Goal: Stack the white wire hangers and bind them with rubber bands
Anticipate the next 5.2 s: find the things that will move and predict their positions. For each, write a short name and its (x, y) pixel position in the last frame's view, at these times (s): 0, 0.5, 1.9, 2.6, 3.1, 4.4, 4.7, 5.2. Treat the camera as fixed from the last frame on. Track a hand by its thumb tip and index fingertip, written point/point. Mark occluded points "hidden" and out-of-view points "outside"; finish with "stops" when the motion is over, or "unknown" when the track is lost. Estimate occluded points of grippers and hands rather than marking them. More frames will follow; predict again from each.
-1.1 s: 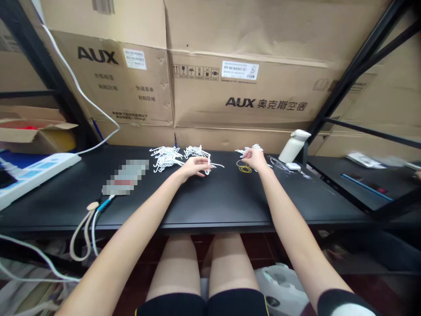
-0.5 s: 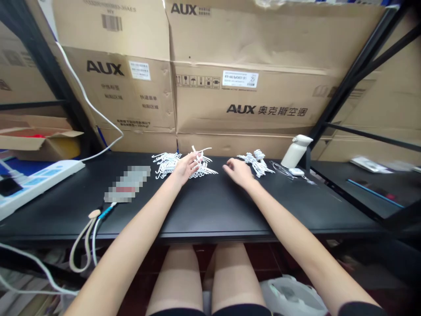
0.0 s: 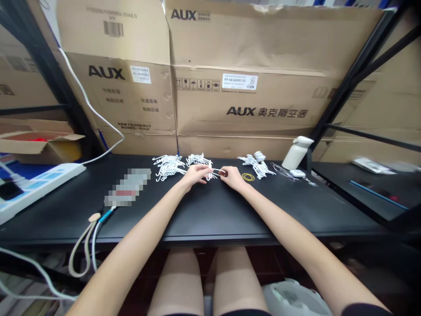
small white hanger: (213, 176) (227, 166) (215, 176) hidden hidden hidden hidden hidden
small white hanger: hidden hidden hidden hidden hidden (215, 171) (222, 172) (224, 164)
left hand: (216, 170)/(213, 170) (216, 174)/(213, 171) (218, 180)/(217, 176) (218, 173)/(215, 170) (216, 170)/(212, 164) (205, 162)/(201, 161) (206, 162)/(200, 161) (215, 170)/(213, 167)
right hand: (223, 177)/(219, 177) (238, 170)/(234, 171) (225, 180)/(223, 180) (222, 177)/(220, 179) (219, 176)/(217, 177) (221, 178)/(220, 176) (231, 174)/(228, 174) (231, 166)/(230, 166)

